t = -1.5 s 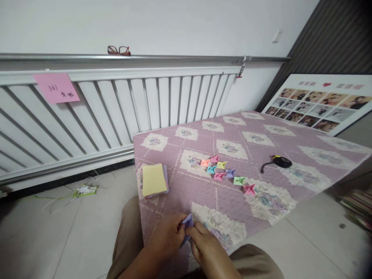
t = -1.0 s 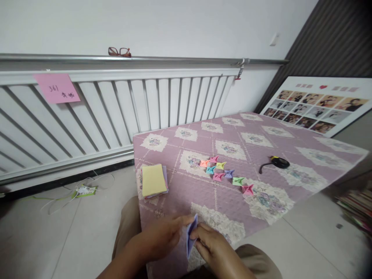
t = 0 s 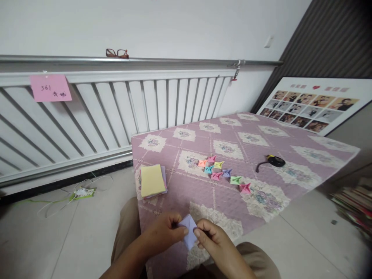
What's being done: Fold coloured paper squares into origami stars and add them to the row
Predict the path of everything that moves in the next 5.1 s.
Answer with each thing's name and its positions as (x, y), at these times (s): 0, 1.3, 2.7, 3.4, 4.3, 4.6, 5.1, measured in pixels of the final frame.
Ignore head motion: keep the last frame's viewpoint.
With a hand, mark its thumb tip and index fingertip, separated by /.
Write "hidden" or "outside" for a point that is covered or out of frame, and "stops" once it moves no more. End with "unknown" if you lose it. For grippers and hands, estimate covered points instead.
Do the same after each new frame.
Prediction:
left hand: (186, 231)/(181, 234) (187, 232)/(182, 232) (189, 224)/(187, 231) (193, 240)/(193, 246) (191, 224)/(188, 228) (186, 215)/(183, 224) (188, 224)/(187, 227)
right hand: (193, 227)/(197, 240) (192, 226)/(196, 237) (193, 222)/(191, 218) (198, 214)/(199, 224) (193, 215)/(194, 226) (191, 220)/(190, 231) (192, 222)/(192, 228)

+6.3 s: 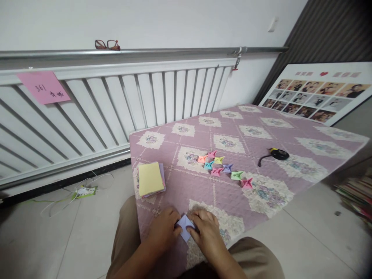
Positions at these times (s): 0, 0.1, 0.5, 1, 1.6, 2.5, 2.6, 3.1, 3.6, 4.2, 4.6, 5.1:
lavender folded origami paper: (185, 227) (185, 227) (185, 228) (184, 228) (184, 227) (183, 225) (184, 226) (185, 226) (185, 225) (185, 230) (186, 231) (188, 217)
left hand: (178, 227)/(181, 224) (178, 227)/(181, 225) (176, 226)/(179, 227) (175, 224)/(175, 230) (173, 228)/(174, 233) (177, 236)/(184, 231) (176, 236)/(183, 231) (176, 240)/(181, 230) (176, 226)/(179, 223) (176, 228)/(179, 226) (178, 228)/(180, 230) (181, 213)/(180, 219)
right hand: (191, 227)/(186, 219) (191, 227)/(186, 220) (191, 227)/(191, 227) (191, 225)/(190, 230) (192, 230)/(189, 232) (195, 241)/(185, 231) (196, 242)/(184, 231) (192, 240)/(185, 233) (191, 224)/(190, 219) (193, 228)/(190, 226) (192, 230)/(188, 229) (193, 215)/(190, 218)

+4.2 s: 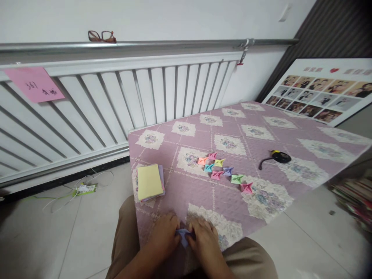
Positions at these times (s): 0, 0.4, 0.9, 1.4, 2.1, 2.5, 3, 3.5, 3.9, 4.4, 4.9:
lavender folded origami paper: (184, 236) (184, 236) (187, 224) (185, 232) (185, 230) (184, 229) (184, 229) (187, 228) (184, 227) stops
left hand: (175, 234)/(178, 231) (176, 234)/(179, 235) (180, 220)/(179, 226) (179, 232)/(179, 237) (176, 230)/(175, 234) (175, 229)/(175, 232) (177, 228)/(177, 229) (183, 236)/(188, 230) (176, 239)/(181, 232) stops
right hand: (192, 234)/(189, 232) (190, 235)/(187, 234) (192, 222)/(188, 225) (191, 232)/(188, 234) (193, 229)/(194, 234) (193, 226)/(196, 234) (192, 226)/(196, 234) (197, 238)/(189, 230) (189, 244)/(183, 233) (183, 246)/(182, 232) (190, 242)/(185, 233)

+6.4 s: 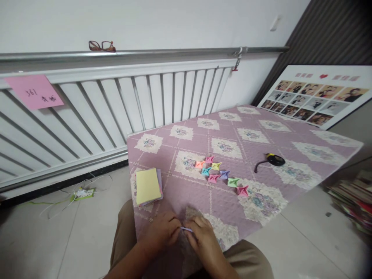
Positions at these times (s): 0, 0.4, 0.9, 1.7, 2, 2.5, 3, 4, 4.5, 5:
lavender folded origami paper: (186, 229) (185, 225) (184, 221) (186, 224) (186, 227) (186, 228) stops
left hand: (177, 228)/(179, 230) (181, 216)/(179, 221) (179, 210)/(179, 222) (186, 224)/(184, 222) (184, 226)/(183, 222) (181, 227)/(184, 214) (182, 234)/(187, 214) (187, 224)/(182, 226) (189, 222)/(183, 227) (187, 228)/(184, 229)
right hand: (188, 230)/(183, 228) (185, 220)/(188, 230) (185, 216)/(189, 228) (188, 216)/(189, 223) (186, 216)/(187, 222) (188, 223)/(187, 229) (193, 232)/(190, 236) (189, 221)/(197, 230) stops

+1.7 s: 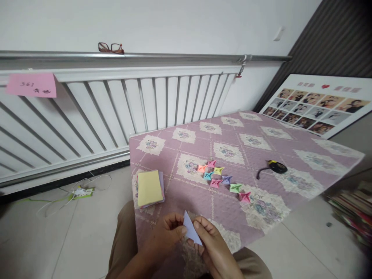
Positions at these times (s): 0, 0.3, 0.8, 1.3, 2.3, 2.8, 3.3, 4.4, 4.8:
lavender folded origami paper: (191, 229) (190, 232) (191, 234) (191, 234) (193, 233) (192, 236) stops
left hand: (191, 229)/(188, 227) (189, 231)/(187, 227) (185, 232)/(188, 218) (187, 239)/(191, 219) (191, 229)/(186, 231) (194, 227)/(188, 232) (191, 233)/(188, 234) (193, 232)/(193, 235) (190, 233)/(190, 237)
right hand: (192, 221)/(193, 228) (191, 221)/(191, 227) (193, 228)/(191, 234) (197, 238)/(194, 242) (193, 226)/(201, 236) (195, 227)/(198, 237) (193, 227)/(200, 236) (196, 230)/(197, 237) (194, 231)/(195, 236)

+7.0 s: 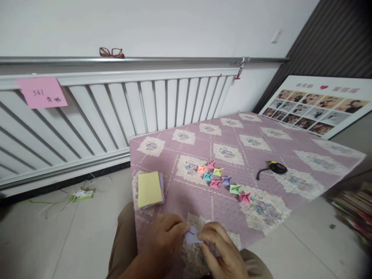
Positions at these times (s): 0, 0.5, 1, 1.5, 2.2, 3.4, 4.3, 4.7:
left hand: (180, 229)/(190, 228) (182, 233)/(191, 227) (188, 228)/(189, 232) (186, 238)/(189, 234) (180, 233)/(182, 234) (179, 234)/(179, 240) (181, 256)/(186, 240) (180, 238)/(181, 241)
right hand: (201, 239)/(196, 240) (200, 235)/(198, 249) (194, 234)/(200, 249) (193, 228)/(198, 239) (190, 230)/(185, 231) (193, 240)/(190, 243) (195, 251)/(186, 241) (192, 240)/(189, 234)

